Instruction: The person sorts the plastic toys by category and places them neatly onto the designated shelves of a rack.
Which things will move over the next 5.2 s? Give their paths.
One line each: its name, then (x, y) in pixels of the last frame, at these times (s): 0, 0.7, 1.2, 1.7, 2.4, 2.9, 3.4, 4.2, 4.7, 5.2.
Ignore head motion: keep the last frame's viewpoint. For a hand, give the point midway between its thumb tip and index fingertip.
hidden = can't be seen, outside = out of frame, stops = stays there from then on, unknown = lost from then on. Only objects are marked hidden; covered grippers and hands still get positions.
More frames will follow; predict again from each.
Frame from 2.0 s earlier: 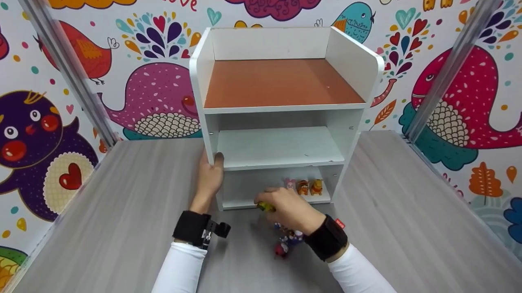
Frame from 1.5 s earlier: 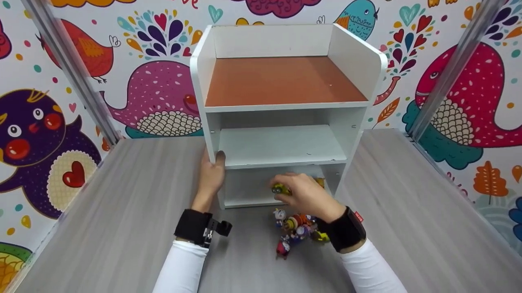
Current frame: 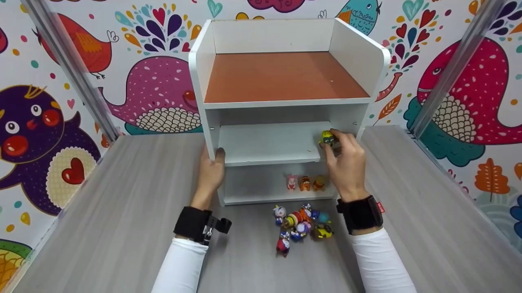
tall yellow minion figure: (323, 232) (323, 232) (323, 232) (323, 232) (323, 232) (323, 232) (323, 232) (314, 228) (316, 211) (309, 200)
right hand: (327, 141) (329, 142) (330, 142) (331, 143) (335, 162) (310, 207) (321, 234) (321, 233) (319, 221) (304, 206)

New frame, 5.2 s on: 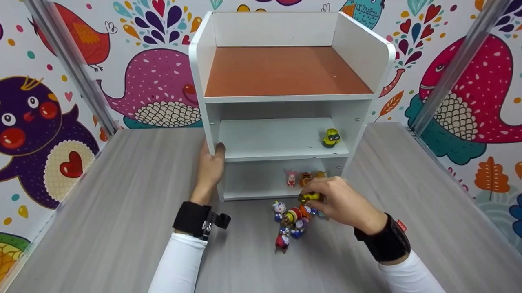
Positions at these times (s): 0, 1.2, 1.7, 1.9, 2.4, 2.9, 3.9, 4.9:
tall yellow minion figure: (311, 197) (316, 186) (312, 186) (314, 183) (321, 183) (314, 180) (314, 136) (311, 136)
right hand: (304, 203) (309, 191) (308, 182) (307, 178) (307, 189) (308, 182) (316, 138) (311, 137)

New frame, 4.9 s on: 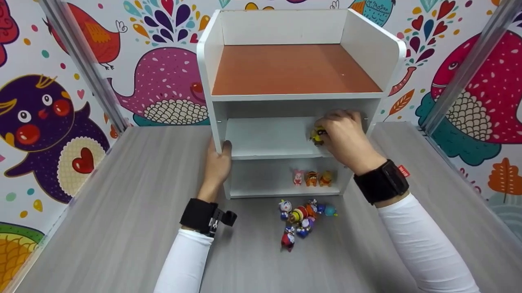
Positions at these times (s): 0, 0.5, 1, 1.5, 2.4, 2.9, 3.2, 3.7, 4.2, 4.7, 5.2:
crowned king minion figure: (298, 215) (298, 215) (298, 215) (298, 215) (298, 215) (293, 214) (292, 214) (291, 210) (292, 208) (287, 204) (285, 205)
right hand: (318, 136) (319, 138) (320, 135) (335, 166) (302, 220) (298, 220) (297, 219) (297, 215) (294, 213) (282, 208) (285, 210)

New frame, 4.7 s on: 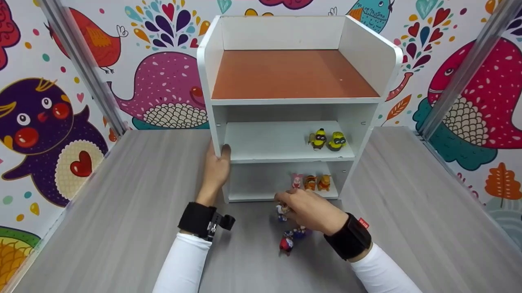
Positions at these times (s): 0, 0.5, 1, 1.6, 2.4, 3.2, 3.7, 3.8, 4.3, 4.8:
crowned king minion figure: (286, 208) (284, 209) (290, 190) (294, 140) stops
right hand: (281, 212) (284, 214) (288, 194) (290, 142) (289, 141) (297, 140) (305, 190) (300, 203) (285, 217) (283, 223)

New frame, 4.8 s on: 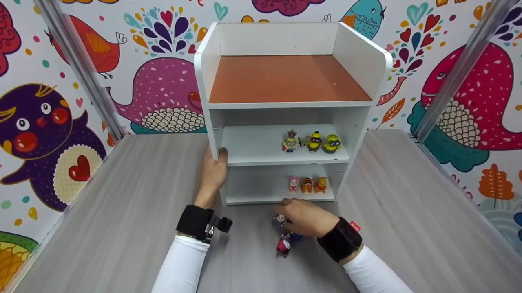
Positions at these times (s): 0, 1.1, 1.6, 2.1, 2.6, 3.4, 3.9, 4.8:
white horned cow figure: (281, 220) (281, 214) (283, 207) (288, 198) (318, 141) (350, 87) (348, 84) (351, 82)
right hand: (280, 225) (277, 220) (277, 213) (281, 202) (316, 145) (349, 83) (348, 81) (360, 95)

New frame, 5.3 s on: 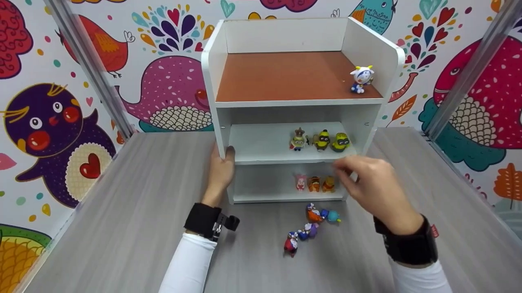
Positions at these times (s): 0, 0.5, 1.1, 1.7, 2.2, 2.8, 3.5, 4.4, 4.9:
orange-haired figure: (314, 214) (314, 214) (314, 214) (309, 215) (295, 213) (293, 209) (289, 205) (326, 118) (340, 73)
right hand: (335, 174) (312, 201) (311, 218) (311, 220) (285, 218) (289, 218) (284, 212) (324, 120) (339, 73)

